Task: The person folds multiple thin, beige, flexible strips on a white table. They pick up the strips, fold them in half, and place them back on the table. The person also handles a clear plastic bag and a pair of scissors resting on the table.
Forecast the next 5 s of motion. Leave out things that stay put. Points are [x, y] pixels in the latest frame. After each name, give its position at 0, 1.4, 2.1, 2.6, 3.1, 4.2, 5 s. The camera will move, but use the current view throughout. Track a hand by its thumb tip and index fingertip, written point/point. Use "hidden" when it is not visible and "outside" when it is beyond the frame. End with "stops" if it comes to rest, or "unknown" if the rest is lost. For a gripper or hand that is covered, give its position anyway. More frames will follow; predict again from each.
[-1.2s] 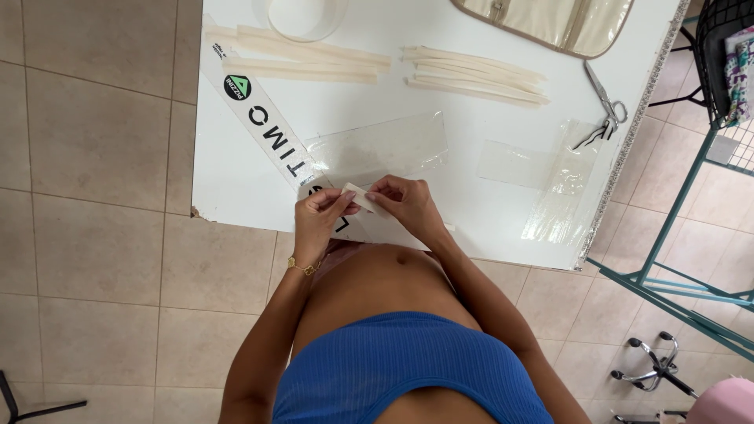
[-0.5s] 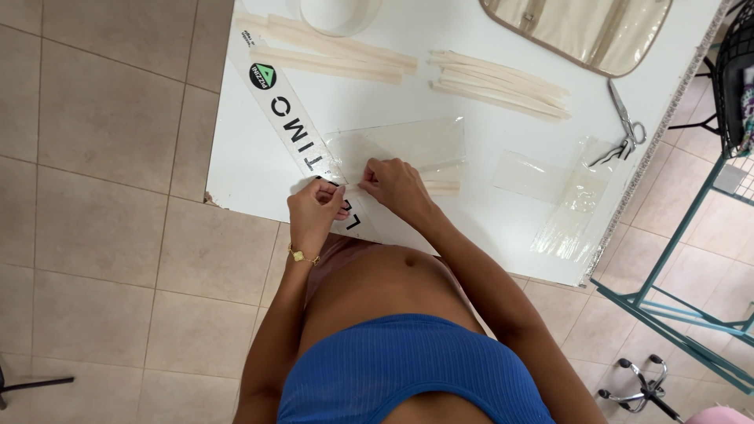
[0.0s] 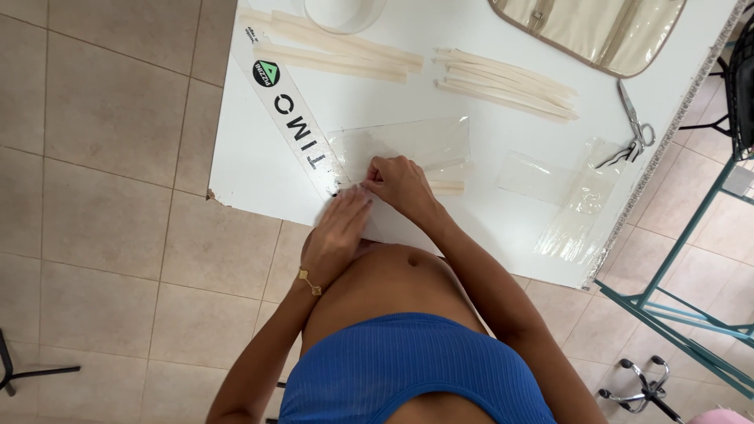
left hand: [368, 219]/[375, 202] [359, 213]/[365, 186] [368, 207]/[376, 181] stops
right hand: [366, 187]/[374, 184] [409, 179]/[414, 173] [421, 184]/[427, 178] [452, 182]/[458, 181] stops

